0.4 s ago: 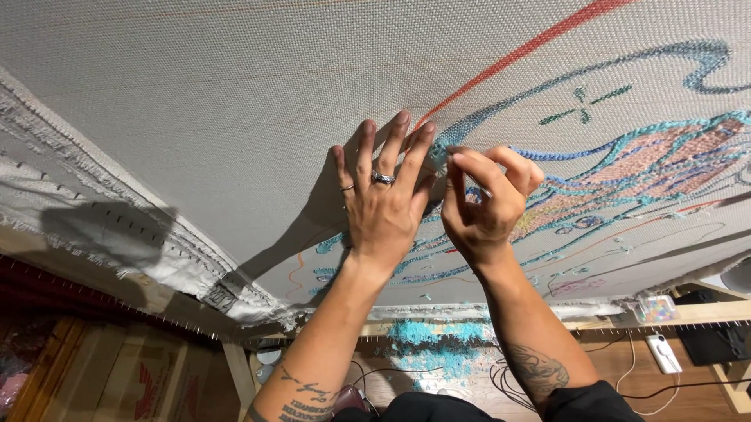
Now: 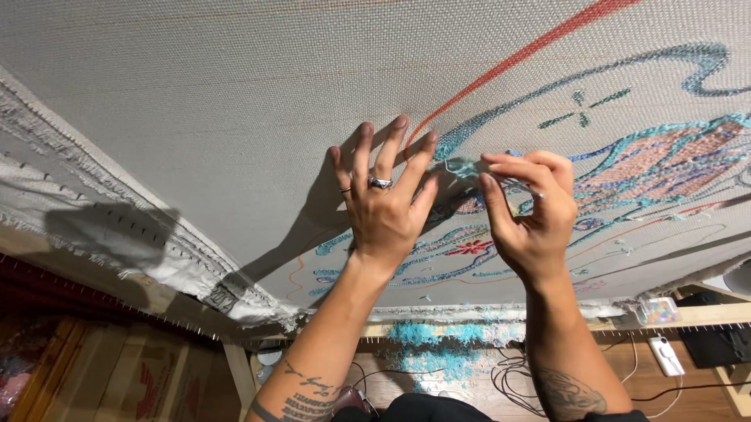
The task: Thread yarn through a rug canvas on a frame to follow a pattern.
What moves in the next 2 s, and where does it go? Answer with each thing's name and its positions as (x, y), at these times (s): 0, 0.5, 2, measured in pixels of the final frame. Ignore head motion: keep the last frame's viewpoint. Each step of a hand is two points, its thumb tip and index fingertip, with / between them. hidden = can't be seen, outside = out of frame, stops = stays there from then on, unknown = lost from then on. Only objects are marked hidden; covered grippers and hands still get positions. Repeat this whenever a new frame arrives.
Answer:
metal tweezers: (514, 183) (532, 180) hidden
left hand: (441, 172)/(437, 137) (444, 152)/(438, 149) (429, 205)/(433, 170)
right hand: (483, 172)/(490, 167) (503, 173)/(511, 166) (453, 156)/(460, 160)

